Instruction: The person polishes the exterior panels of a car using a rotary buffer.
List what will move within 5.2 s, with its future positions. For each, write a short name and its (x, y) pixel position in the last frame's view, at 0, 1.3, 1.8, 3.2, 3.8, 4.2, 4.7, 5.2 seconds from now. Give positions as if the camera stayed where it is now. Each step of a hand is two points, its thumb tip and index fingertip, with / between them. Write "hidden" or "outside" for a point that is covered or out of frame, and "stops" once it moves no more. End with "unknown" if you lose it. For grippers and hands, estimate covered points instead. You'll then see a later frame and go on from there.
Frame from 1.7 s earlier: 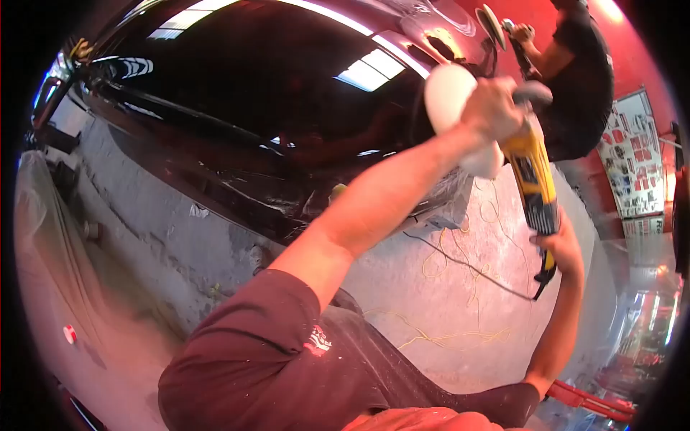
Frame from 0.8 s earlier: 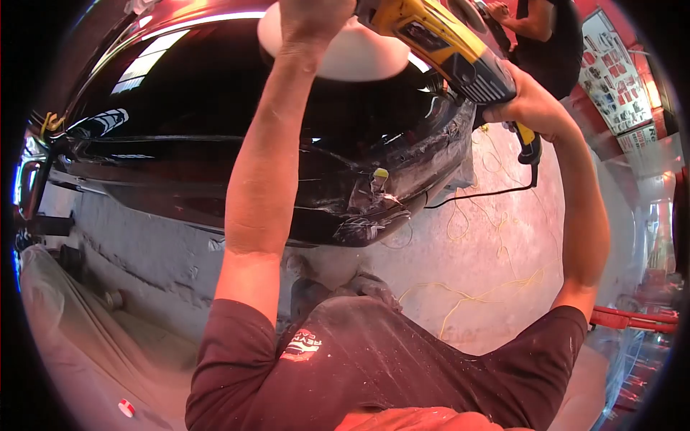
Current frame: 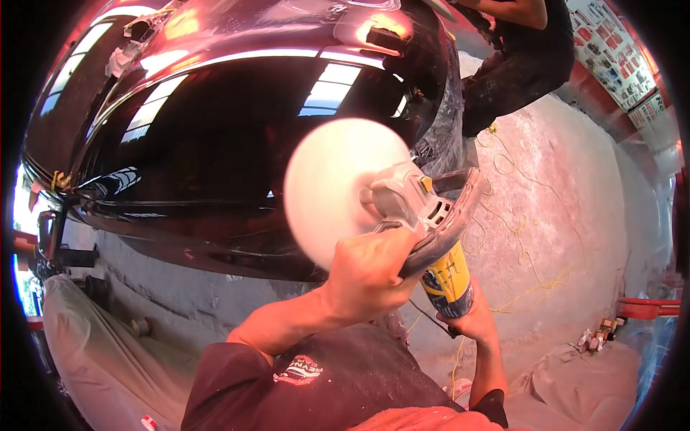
yellow rotary buffer with white pad: (415, 221) (426, 234) (402, 247) (453, 193) (395, 218) (454, 192) (414, 221) (409, 217)
left hand: (418, 263)/(416, 241) (438, 247)/(424, 234) (409, 280)/(393, 272) (459, 197)/(449, 182) (375, 258)/(358, 244) (456, 192)/(442, 181) (411, 260)/(404, 243) (414, 259)/(404, 238)
right hand: (439, 313)/(456, 275) (437, 325)/(455, 291) (433, 331)/(447, 289) (473, 298)/(487, 266) (438, 311)/(460, 267) (463, 298)/(482, 273) (442, 329)/(460, 288) (440, 328)/(456, 292)

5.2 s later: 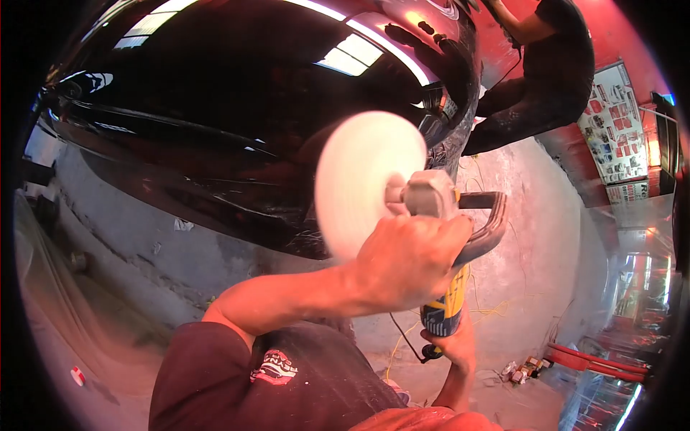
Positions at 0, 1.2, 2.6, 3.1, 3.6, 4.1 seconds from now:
yellow rotary buffer with white pad: (431, 215) (441, 199) (473, 210) (465, 198) (467, 198) (397, 227)
left hand: (452, 260)/(451, 237) (451, 224)/(454, 199) (504, 216)/(493, 201) (487, 220)/(489, 205) (489, 225)/(494, 209) (416, 296)/(381, 281)
right hand: (422, 332)/(443, 299) (434, 315)/(460, 280) (445, 315)/(467, 278) (444, 312)/(464, 276) (453, 313)/(472, 276) (417, 324)/(443, 272)

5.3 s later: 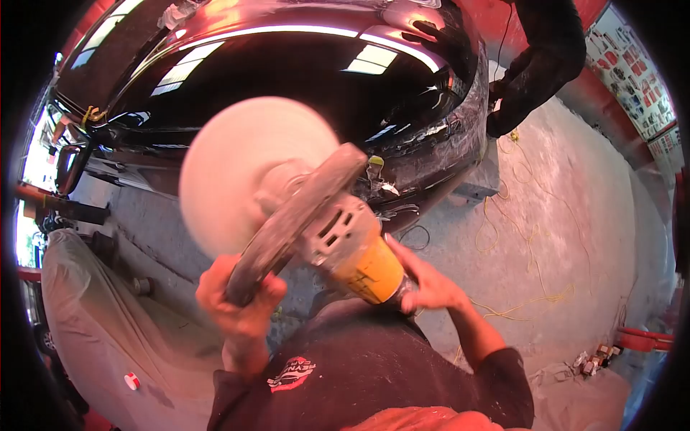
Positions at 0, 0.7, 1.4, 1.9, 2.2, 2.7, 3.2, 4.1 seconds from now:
yellow rotary buffer with white pad: (318, 221) (470, 152) (479, 136) (418, 117) (471, 127) (449, 101) (365, 69) (319, 72)
left hand: (280, 280)/(260, 265) (485, 132)/(474, 123) (487, 112)/(479, 102) (386, 67)/(366, 71) (478, 89)/(484, 80) (419, 43)/(419, 46) (301, 18)/(301, 21) (255, 35)/(263, 34)
right hand: (395, 301)/(388, 238) (477, 267)/(488, 226) (489, 249)/(498, 210) (456, 242)/(463, 179) (492, 247)/(499, 203) (507, 214)/(510, 166) (470, 163)/(461, 105) (425, 160)/(445, 90)

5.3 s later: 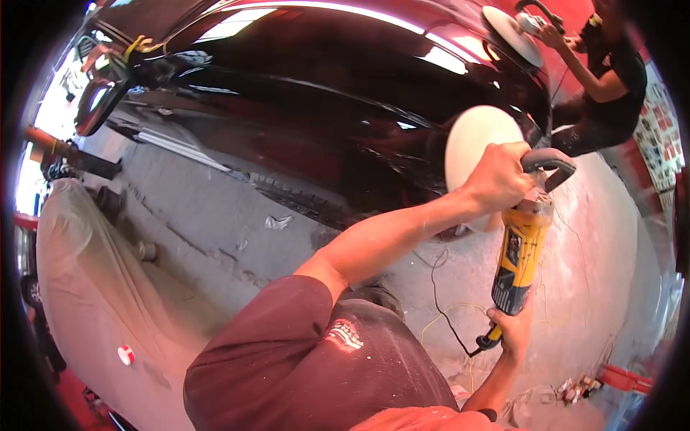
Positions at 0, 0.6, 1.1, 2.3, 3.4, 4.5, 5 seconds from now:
yellow rotary buffer with white pad: (523, 213) (481, 198) (468, 226) (234, 172) (420, 282) (308, 231) (336, 230)
left hand: (535, 176)/(533, 172) (412, 142)/(400, 142) (458, 218)/(457, 200) (162, 171)/(169, 185) (424, 290)/(424, 276) (260, 231)/(257, 233) (278, 239)/(270, 230)
right hand: (491, 314)/(511, 283) (471, 319)/(511, 249) (427, 335)/(470, 291) (274, 270)/(312, 218) (362, 340)/(400, 330) (332, 303)/(367, 271) (322, 299)/(366, 287)

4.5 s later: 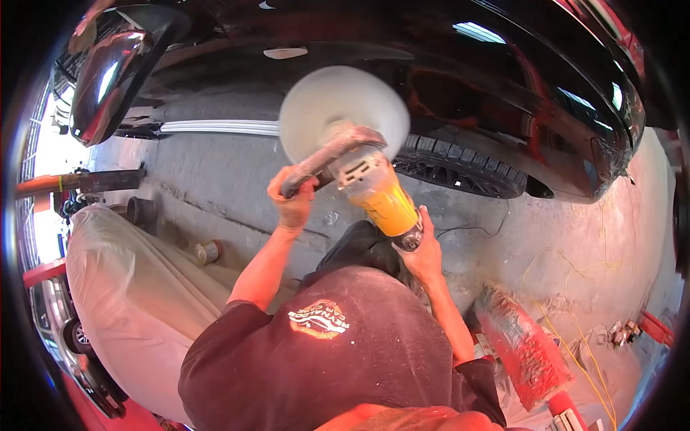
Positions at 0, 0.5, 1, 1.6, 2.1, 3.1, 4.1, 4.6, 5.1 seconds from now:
yellow rotary buffer with white pad: (361, 170) (392, 164) (312, 170) (331, 165) (293, 162) (296, 166) (288, 156) (279, 149) (282, 145)
left hand: (311, 176)/(308, 179) (333, 179)/(324, 171) (268, 169)/(261, 158) (292, 165)/(284, 156) (267, 169)/(265, 162) (278, 178)/(278, 173) (256, 160)/(245, 155) (243, 175)/(235, 170) (249, 174)/(243, 169)
right hand: (394, 246)/(426, 206) (382, 244)/(427, 224) (291, 228)/(330, 225) (288, 209)/(327, 211) (256, 193)/(287, 194) (255, 185)/(280, 185) (257, 193)/(288, 193) (246, 192)/(278, 185) (243, 192)/(274, 184)

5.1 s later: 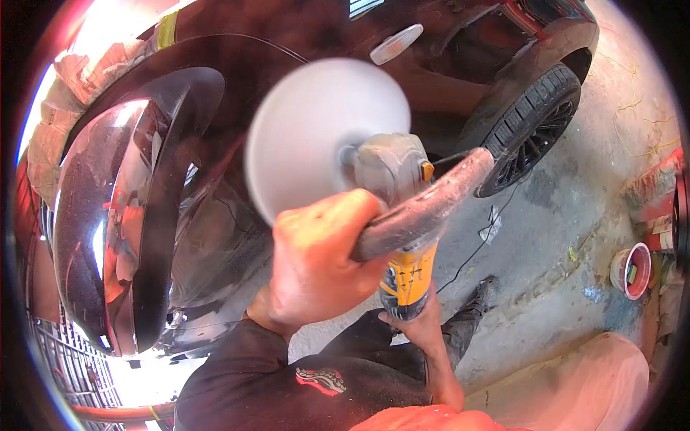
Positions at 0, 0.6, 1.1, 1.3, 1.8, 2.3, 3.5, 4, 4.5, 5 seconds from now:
yellow rotary buffer with white pad: (390, 194) (450, 197) (437, 195) (449, 190) (582, 94) (480, 213) (566, 140) (604, 106) (629, 61) hidden
left hand: (389, 235)/(372, 226) (436, 206)/(416, 206) (405, 209)/(391, 206) (428, 204)/(417, 201) (584, 47)/(569, 42) (491, 218)/(486, 212) (594, 126)/(585, 117) (622, 93)/(617, 78) unknown
right hand: (380, 316)/(411, 276) (440, 308)/(478, 267) (445, 306)/(481, 260) (453, 308)/(489, 260) (562, 223)/(586, 187) (451, 297)/(479, 270) (552, 270)/(562, 231) (602, 210)/(601, 184) (651, 135)/(645, 121) unknown

